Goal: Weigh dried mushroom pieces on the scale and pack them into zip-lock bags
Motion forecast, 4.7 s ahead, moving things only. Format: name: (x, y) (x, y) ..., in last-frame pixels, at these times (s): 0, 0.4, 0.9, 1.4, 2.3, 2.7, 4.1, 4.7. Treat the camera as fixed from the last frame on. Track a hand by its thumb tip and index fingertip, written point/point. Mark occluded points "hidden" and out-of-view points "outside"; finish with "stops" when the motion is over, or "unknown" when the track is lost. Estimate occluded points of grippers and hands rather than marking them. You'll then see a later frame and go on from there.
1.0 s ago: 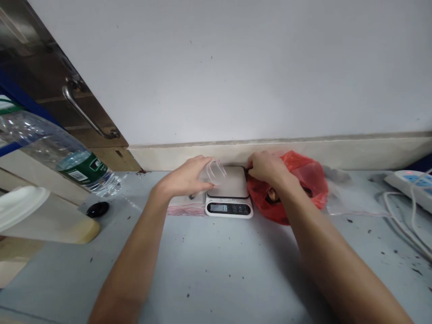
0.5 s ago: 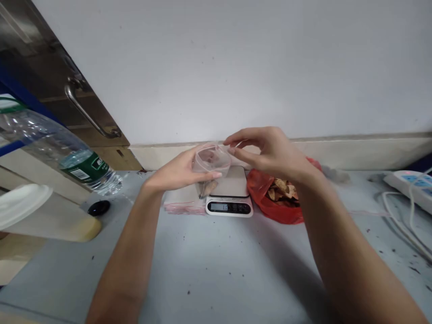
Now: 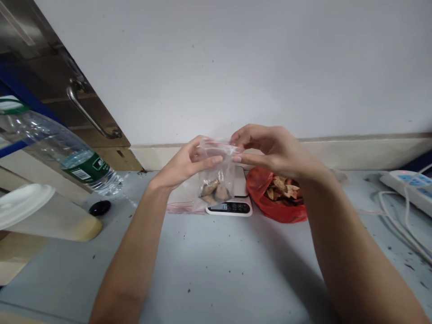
clear zip-lock bag: (217, 172) (225, 169) (231, 163) (229, 168) (230, 173) (235, 174) (230, 172) (233, 184)
left hand: (228, 159)/(219, 149) (226, 151)/(220, 151) (224, 148)/(210, 146) (222, 150)/(215, 153) (223, 153)/(223, 160) (227, 156)/(227, 165) (218, 152)/(220, 162) (238, 158)/(235, 166)
right hand: (227, 160)/(238, 159) (237, 160)/(250, 158) (247, 144)/(264, 139) (250, 156)/(260, 160) (245, 158)/(252, 163) (241, 155)/(247, 164) (245, 156)/(250, 162) (250, 175)/(252, 175)

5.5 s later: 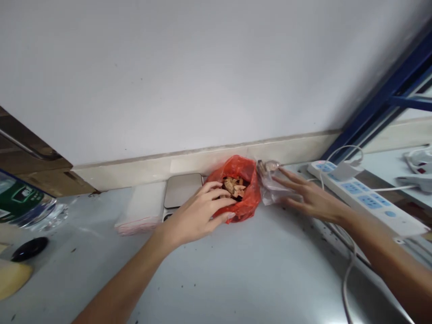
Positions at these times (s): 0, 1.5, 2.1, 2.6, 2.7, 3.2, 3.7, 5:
clear zip-lock bag: (275, 183) (252, 192) stops
handful of dried mushroom pieces: hidden (237, 187) (238, 171) (180, 187) (179, 191) (182, 193) (182, 193) hidden
left hand: (234, 213)/(238, 206) (210, 214)/(214, 210) (189, 206)/(197, 204) (156, 210)/(160, 201) (151, 217)/(156, 202) (146, 219)/(149, 208) (130, 204)/(139, 203) (174, 215)/(172, 164)
right hand: (280, 193)/(268, 177) (235, 187)/(225, 180) (234, 175)/(236, 172) (182, 189)/(181, 185) (184, 192)/(179, 186) (192, 179)/(189, 173) (205, 173)/(207, 173) (151, 185)/(171, 187)

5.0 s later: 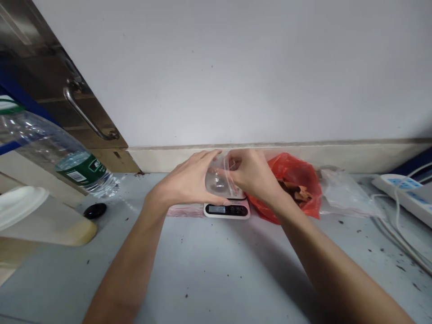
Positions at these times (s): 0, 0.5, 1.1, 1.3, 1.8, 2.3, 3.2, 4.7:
clear zip-lock bag: (220, 177) (196, 179) (206, 185) (209, 183) (206, 177) (232, 179) (232, 181) (317, 150)
handful of dried mushroom pieces: hidden (221, 185) (228, 176) (229, 175) (196, 186) (248, 192) (241, 190) (288, 155)
left hand: (231, 203)/(224, 153) (202, 195)/(201, 168) (207, 203)/(206, 179) (217, 203)/(212, 177) (217, 188)/(220, 165) (218, 164)/(214, 163) (224, 163)/(220, 172) (280, 175)/(288, 173)
right hand: (209, 170)/(230, 175) (220, 193)/(211, 177) (231, 183)/(217, 181) (232, 182)/(214, 180) (230, 164)/(217, 163) (230, 164)/(241, 163) (232, 163)/(231, 171) (320, 142)/(294, 145)

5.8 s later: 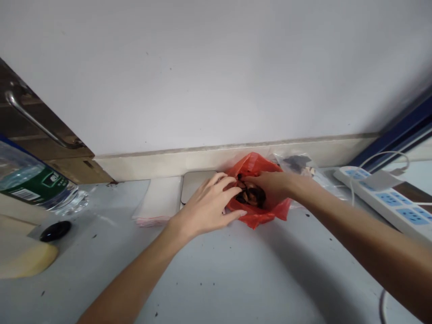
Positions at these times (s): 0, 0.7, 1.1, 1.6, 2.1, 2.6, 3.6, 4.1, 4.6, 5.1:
handful of dried mushroom pieces: hidden hidden (252, 189) (268, 172) (202, 177) (200, 192) stops
left hand: (244, 211)/(242, 196) (235, 204)/(233, 195) (232, 205)/(230, 197) (221, 198)/(223, 190) (174, 199)/(179, 184) (178, 200)/(182, 186) (184, 190)/(193, 184) (183, 177)/(187, 180) (186, 176)/(188, 173) (149, 213)/(163, 206)

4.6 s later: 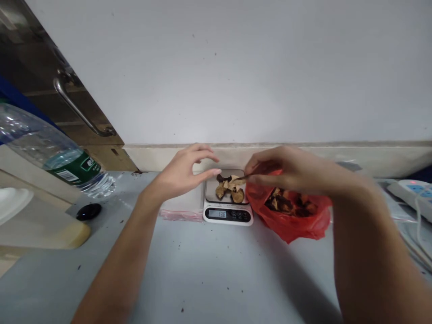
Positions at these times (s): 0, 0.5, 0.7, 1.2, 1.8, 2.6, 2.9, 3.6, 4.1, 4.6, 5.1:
clear zip-lock bag: (184, 202) (184, 202) (184, 202) (184, 202) (184, 202) (184, 202) (184, 202) (192, 184) (214, 177) (196, 170) (194, 179)
left hand: (219, 172)/(218, 169) (175, 206)/(187, 199) (175, 208)/(187, 200) (173, 192)/(188, 191) (184, 169)/(192, 166) (184, 173)/(194, 169) (189, 170)/(191, 169) (199, 169)/(193, 161) (221, 202)/(220, 145) (197, 188)/(199, 149) (191, 193)/(197, 163)
right hand: (248, 178)/(247, 182) (282, 173)/(282, 182) (264, 177)/(258, 175) (252, 178)/(250, 179) (235, 186)/(228, 172) (216, 169)/(214, 165) (272, 177)/(267, 182) (208, 163)/(209, 173) (216, 170)/(218, 171) (216, 156)/(218, 156) (231, 177)/(218, 174)

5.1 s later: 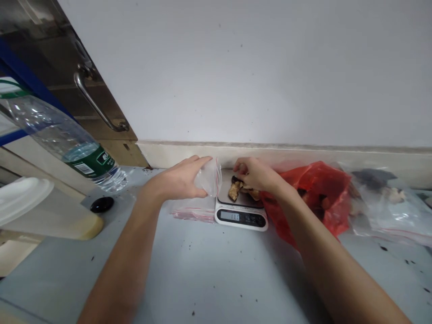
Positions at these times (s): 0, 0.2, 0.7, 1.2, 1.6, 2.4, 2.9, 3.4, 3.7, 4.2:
clear zip-lock bag: (209, 178) (209, 179) (209, 182) (208, 185) (211, 186) (210, 186) (215, 187) (222, 183) (220, 181) (208, 168)
handful of dried mushroom pieces: (242, 189) (242, 189) (242, 189) (242, 189) (242, 189) (242, 189) (256, 178) (247, 176) (228, 181) (198, 177)
left hand: (205, 193)/(211, 162) (205, 192)/(211, 161) (206, 196)/(213, 165) (205, 200)/(213, 167) (206, 201)/(217, 168) (207, 202)/(216, 166) (207, 201)/(220, 169) (227, 201)/(230, 164) (229, 198)/(230, 162) (219, 182)/(214, 146)
right hand: (245, 178)/(231, 174) (243, 179)/(233, 171) (241, 169)/(238, 166) (259, 168)/(253, 165) (260, 170)/(253, 166) (267, 195)/(248, 173) (258, 190)/(245, 183) (240, 186)/(229, 178) (231, 176)/(232, 164) (235, 188)/(222, 183)

